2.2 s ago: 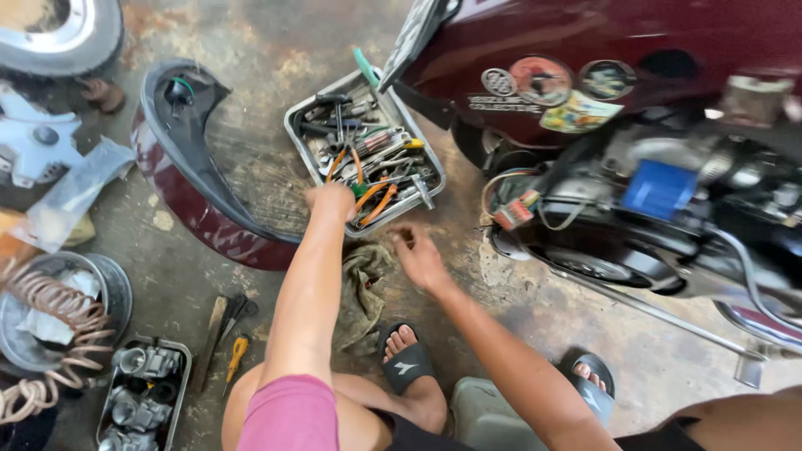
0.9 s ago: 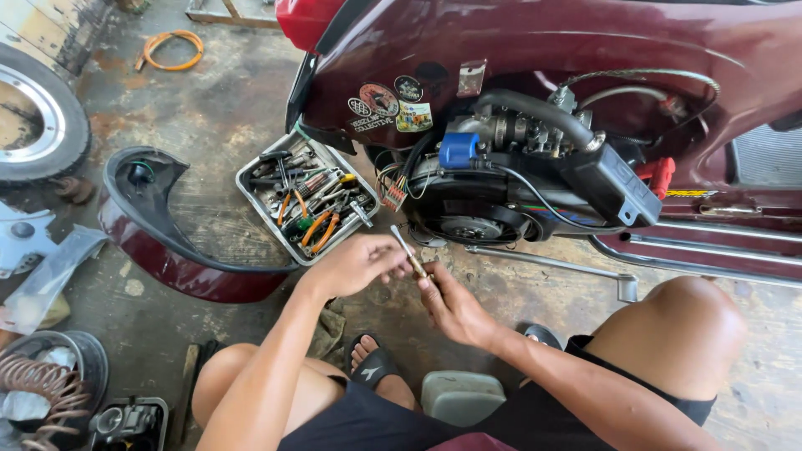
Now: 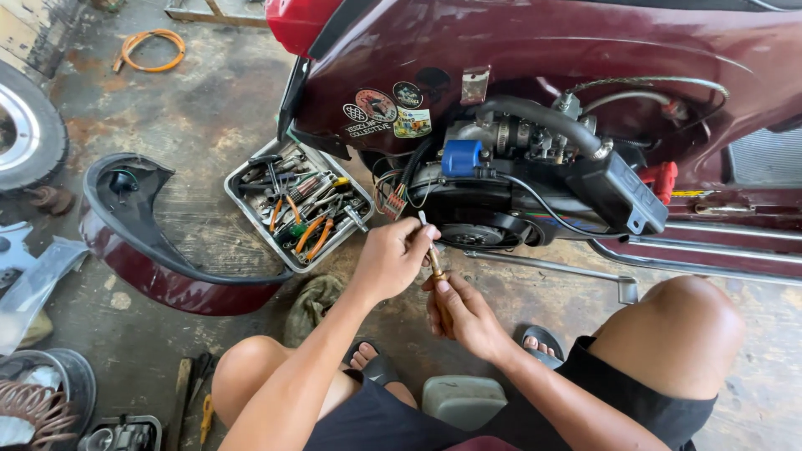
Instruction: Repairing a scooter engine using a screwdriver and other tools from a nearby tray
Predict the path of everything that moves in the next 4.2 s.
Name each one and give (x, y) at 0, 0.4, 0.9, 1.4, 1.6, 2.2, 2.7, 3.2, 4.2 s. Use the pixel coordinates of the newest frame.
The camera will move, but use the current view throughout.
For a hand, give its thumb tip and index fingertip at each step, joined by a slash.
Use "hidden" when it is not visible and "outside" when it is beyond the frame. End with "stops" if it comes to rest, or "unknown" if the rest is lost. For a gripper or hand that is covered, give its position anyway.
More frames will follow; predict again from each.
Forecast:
amber-handled screwdriver: (436, 276) (402, 271) (375, 280) (385, 281) stops
green and black screwdriver: (298, 231) hidden hidden hidden (289, 214) (356, 240) (497, 341) (600, 333) (685, 265)
left hand: (431, 231)/(433, 247) (344, 223)/(340, 230) (277, 205)/(285, 210) (276, 222)/(278, 224) (278, 224)/(278, 223) (338, 235)/(337, 223) (480, 319)/(459, 319) (549, 297)/(534, 303) (612, 280)/(578, 286)
right hand: (446, 282)/(426, 290) (402, 280)/(409, 273) (372, 287)/(384, 273) (325, 213)/(329, 209) (320, 213)/(318, 212) (385, 244)/(387, 239) (489, 293)/(488, 272) (520, 352)/(512, 318) (583, 319)/(581, 299)

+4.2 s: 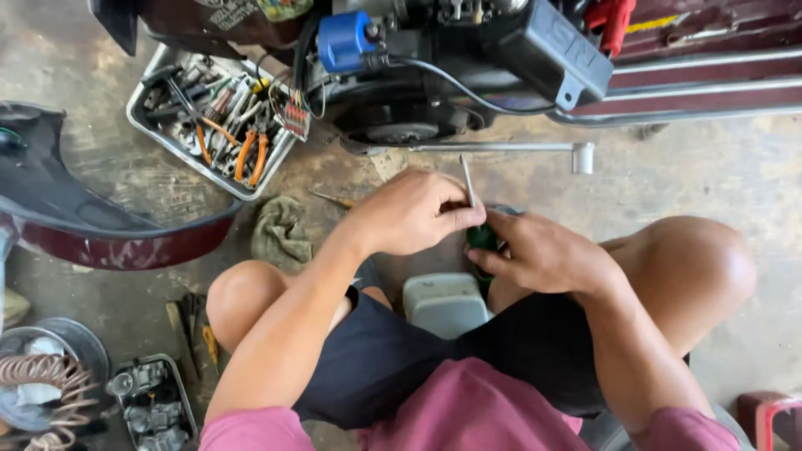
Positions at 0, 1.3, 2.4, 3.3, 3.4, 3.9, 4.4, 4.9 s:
green and black screwdriver: (477, 233) (462, 275) (457, 253) (465, 236) (466, 238) (452, 243) stops
left hand: (485, 220)/(460, 229) (468, 234)/(464, 235) (455, 202)/(458, 207) (475, 197)/(471, 202) (482, 210)/(480, 212) (466, 197)/(471, 196) (462, 195)/(471, 189) (458, 193)/(469, 185)
right hand: (476, 259)/(481, 233) (456, 288)/(437, 267) (464, 251)/(439, 239) (489, 233)/(449, 238) (488, 232)/(449, 239) (476, 233)/(433, 242) (476, 272)/(453, 265) (484, 268)/(439, 269)

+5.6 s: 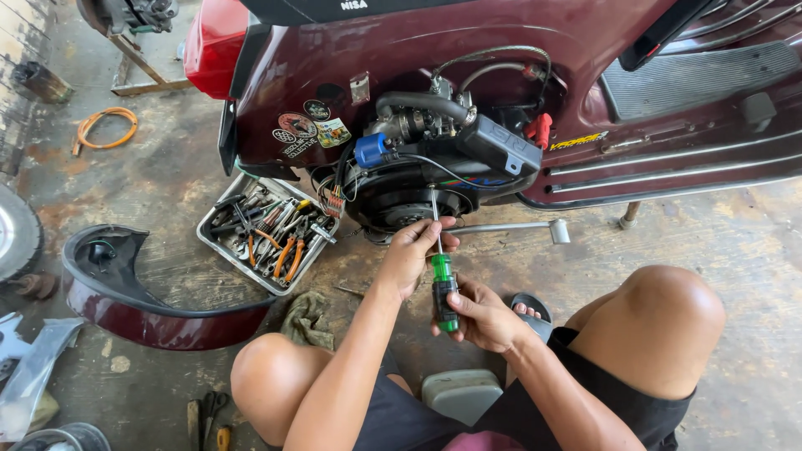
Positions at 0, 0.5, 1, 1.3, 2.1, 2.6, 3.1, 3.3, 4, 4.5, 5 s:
right hand: (458, 297)/(441, 290) (463, 289)/(442, 289) (459, 286)/(438, 287) (458, 293)/(437, 283) (464, 287)/(436, 285) (468, 279)/(432, 286) (462, 280)/(438, 289) (463, 283)/(441, 288) (457, 294)/(446, 285) stops

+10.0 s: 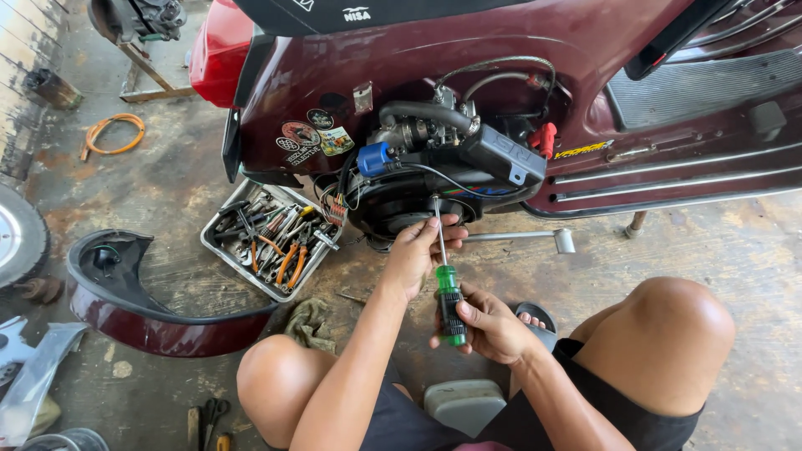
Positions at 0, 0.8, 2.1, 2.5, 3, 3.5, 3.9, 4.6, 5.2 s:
left hand: (436, 219)/(453, 216) (441, 222)/(451, 216) (465, 262)/(461, 243) (461, 267)/(457, 250) (463, 277)/(465, 251) (446, 228)/(450, 228) (447, 214)/(450, 215) (434, 193)/(446, 197) (435, 193)/(447, 196)
right hand: (464, 301)/(440, 294) (462, 300)/(439, 294) (460, 305)/(446, 302) (469, 290)/(445, 297) (470, 279)/(456, 288) (465, 295)/(453, 288) (463, 291)/(445, 295) stops

